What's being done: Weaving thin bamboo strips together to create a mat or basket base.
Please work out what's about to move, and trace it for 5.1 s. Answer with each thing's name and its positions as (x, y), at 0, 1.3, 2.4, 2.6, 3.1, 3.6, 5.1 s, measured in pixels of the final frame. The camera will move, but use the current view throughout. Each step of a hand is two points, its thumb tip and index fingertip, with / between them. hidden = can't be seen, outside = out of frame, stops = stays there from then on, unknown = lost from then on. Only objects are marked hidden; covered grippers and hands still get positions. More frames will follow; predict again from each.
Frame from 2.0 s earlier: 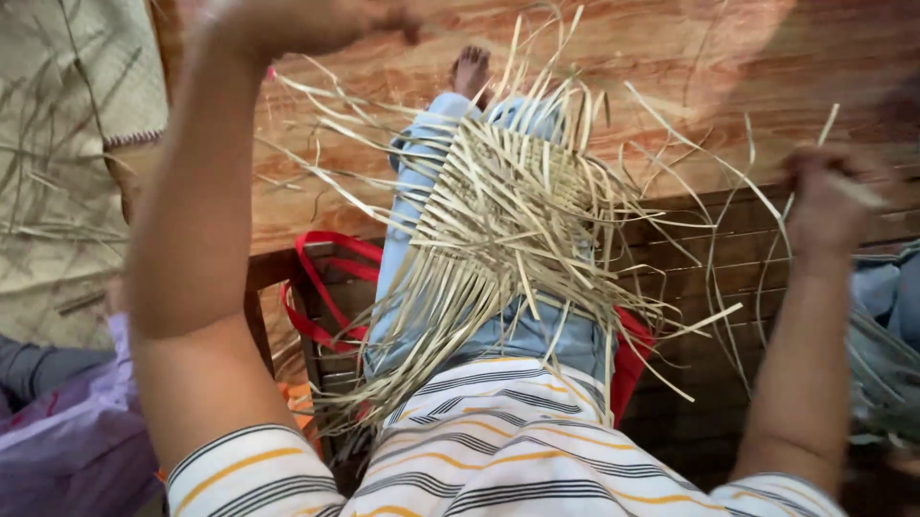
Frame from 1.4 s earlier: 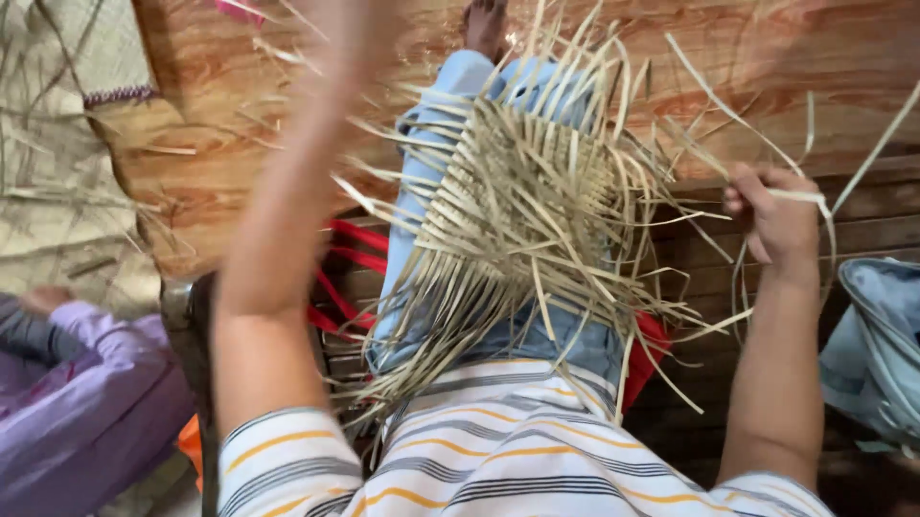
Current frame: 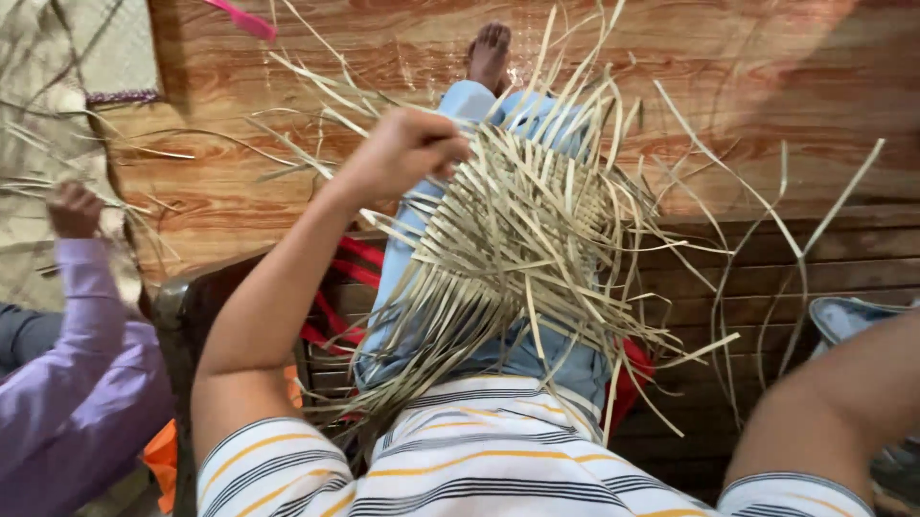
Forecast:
left hand: (475, 152)/(471, 166) (561, 132)/(553, 132) (555, 120)/(555, 123) (566, 115)/(555, 116) (535, 129)/(541, 126) (529, 126)/(544, 140) (536, 148)/(530, 146)
right hand: (758, 80)/(745, 69) (669, 187)/(670, 170) (569, 152)/(569, 141) (562, 149)/(569, 141) (567, 144)/(569, 127) (556, 143)/(581, 104) (543, 181)/(547, 177)

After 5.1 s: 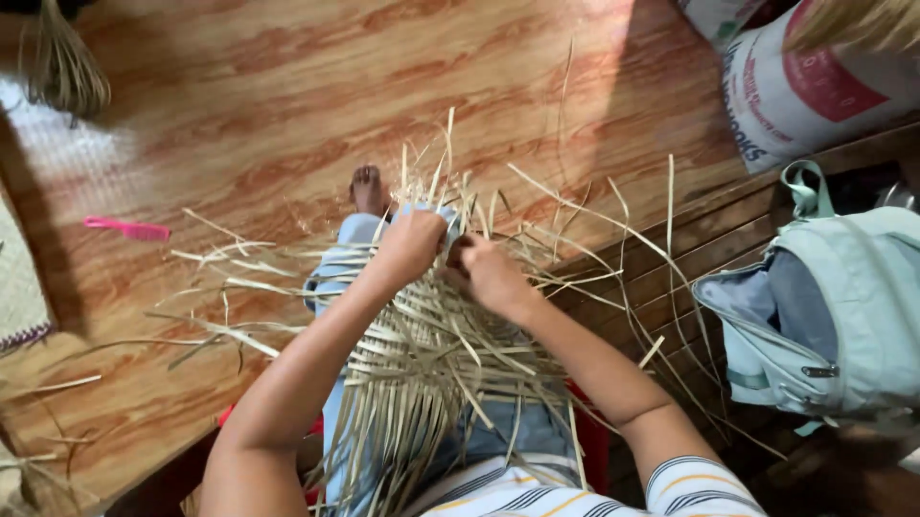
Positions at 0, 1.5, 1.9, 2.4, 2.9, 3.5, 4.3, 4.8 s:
partly woven bamboo strip mat: (428, 325) (437, 308) (438, 307) (433, 309) (429, 310) (432, 308) (445, 305) (439, 303)
left hand: (437, 247)/(432, 246) (452, 237)/(450, 234) (453, 235)/(452, 237) (452, 235)/(450, 241) (458, 234)/(443, 240) (457, 247)/(452, 245) (449, 249)/(457, 246) (449, 248)/(457, 238)
right hand: (451, 271)/(454, 267) (475, 228)/(471, 223) (467, 242)/(465, 239) (469, 231)/(475, 223) (457, 273)/(454, 260) (471, 264)/(469, 250) (466, 217)/(470, 212) (473, 228)/(480, 234)

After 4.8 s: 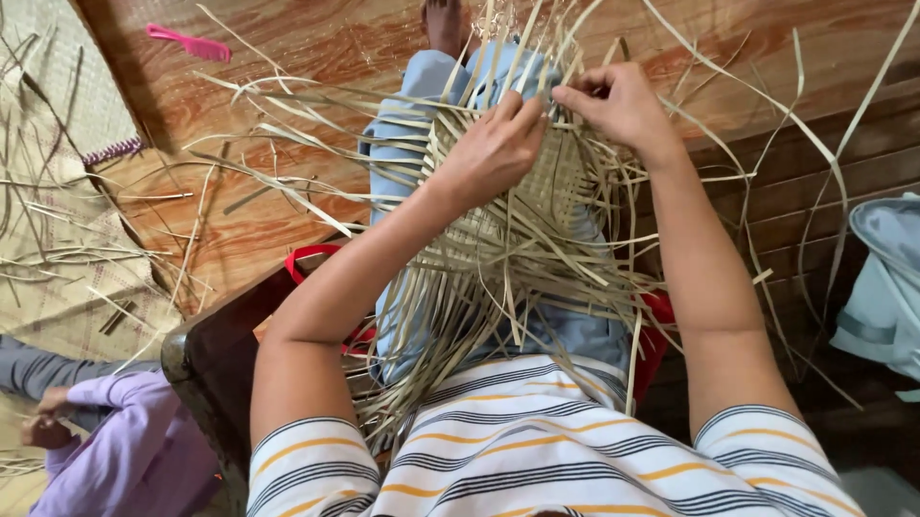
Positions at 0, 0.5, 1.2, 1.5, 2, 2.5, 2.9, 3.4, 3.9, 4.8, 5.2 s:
left hand: (522, 127)/(533, 113) (544, 126)/(543, 125) (528, 124)/(522, 122) (526, 123)/(523, 126) (530, 124)/(530, 124) (526, 154)/(532, 138) (531, 172)/(546, 157) (541, 127)/(546, 126) (537, 114)/(542, 117) (530, 141)/(530, 137) (531, 135)/(529, 139)
right hand: (556, 98)/(566, 106) (554, 143)/(549, 127) (531, 168)/(535, 150) (550, 161)/(547, 152) (559, 118)/(552, 101) (545, 84)/(562, 78) (585, 84)/(588, 83) (554, 135)/(555, 119) (561, 162)/(561, 127) (550, 141)/(552, 133) (553, 133)/(555, 126)

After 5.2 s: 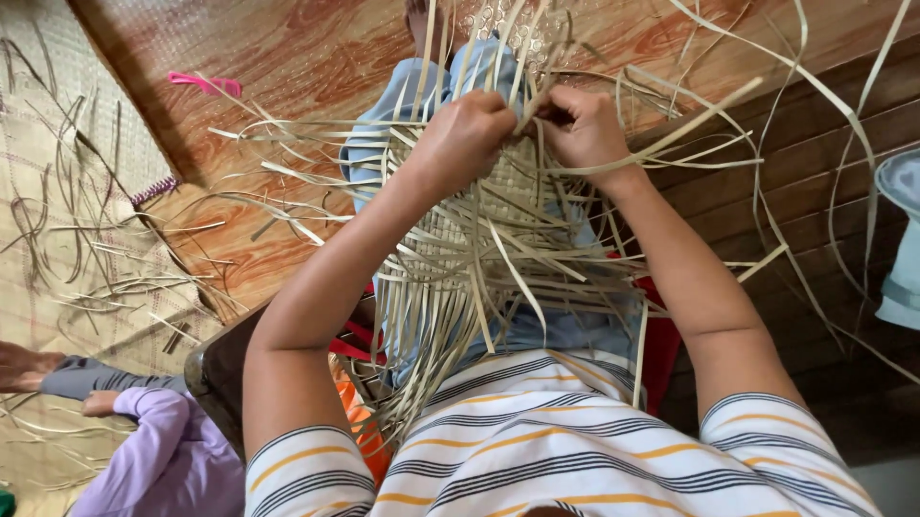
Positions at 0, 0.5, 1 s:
left hand: (504, 127)/(503, 131) (500, 153)/(505, 147) (523, 153)/(532, 132)
right hand: (525, 122)/(526, 115) (522, 60)/(531, 65) (554, 123)/(560, 140)

